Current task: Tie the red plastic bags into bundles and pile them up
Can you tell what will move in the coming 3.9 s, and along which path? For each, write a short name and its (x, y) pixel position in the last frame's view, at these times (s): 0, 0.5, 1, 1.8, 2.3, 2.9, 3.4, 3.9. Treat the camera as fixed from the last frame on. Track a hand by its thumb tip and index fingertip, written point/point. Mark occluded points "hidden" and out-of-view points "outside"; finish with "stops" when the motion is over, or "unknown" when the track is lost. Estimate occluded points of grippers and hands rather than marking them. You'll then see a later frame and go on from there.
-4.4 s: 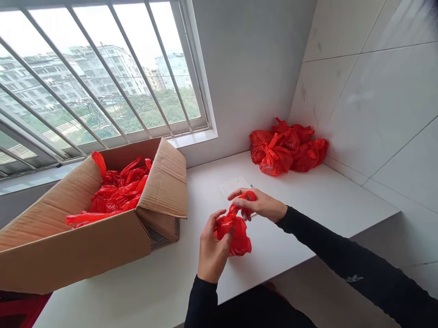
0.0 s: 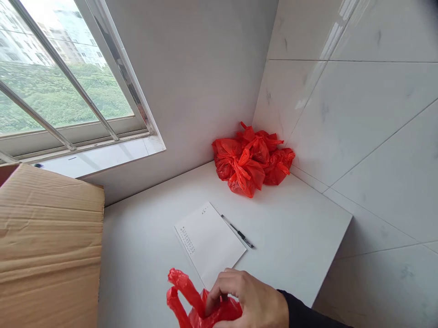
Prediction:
red plastic bag with contents: (212, 312) (202, 317) outside outside outside outside outside outside
right hand: outside/(207, 318) (240, 299)/(232, 286) (243, 283)/(242, 286) outside outside outside (214, 319)/(215, 327) outside

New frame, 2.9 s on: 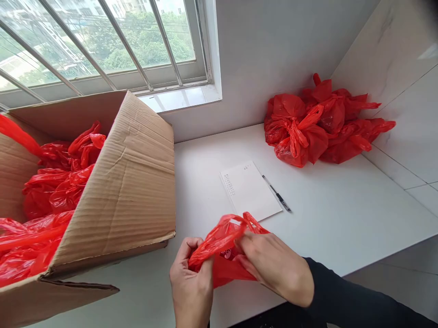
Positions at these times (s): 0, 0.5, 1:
left hand: (219, 247)/(208, 252) (206, 251)/(201, 242) (203, 249)/(198, 256)
right hand: (245, 253)/(239, 258) (244, 234)/(243, 239) (238, 240)/(240, 245)

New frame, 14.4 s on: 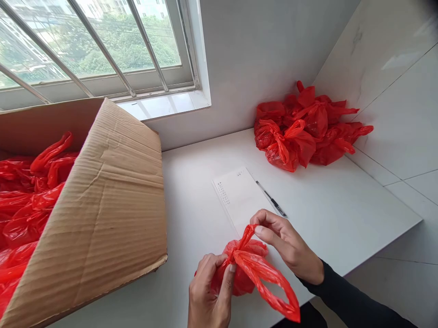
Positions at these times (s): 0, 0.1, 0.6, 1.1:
left hand: (234, 267)/(237, 262) (233, 268)/(237, 262) (231, 265)/(235, 260) (215, 279)/(209, 260)
right hand: (256, 227)/(257, 236) (261, 221)/(261, 229) (244, 263)/(239, 241) (257, 247)/(252, 235)

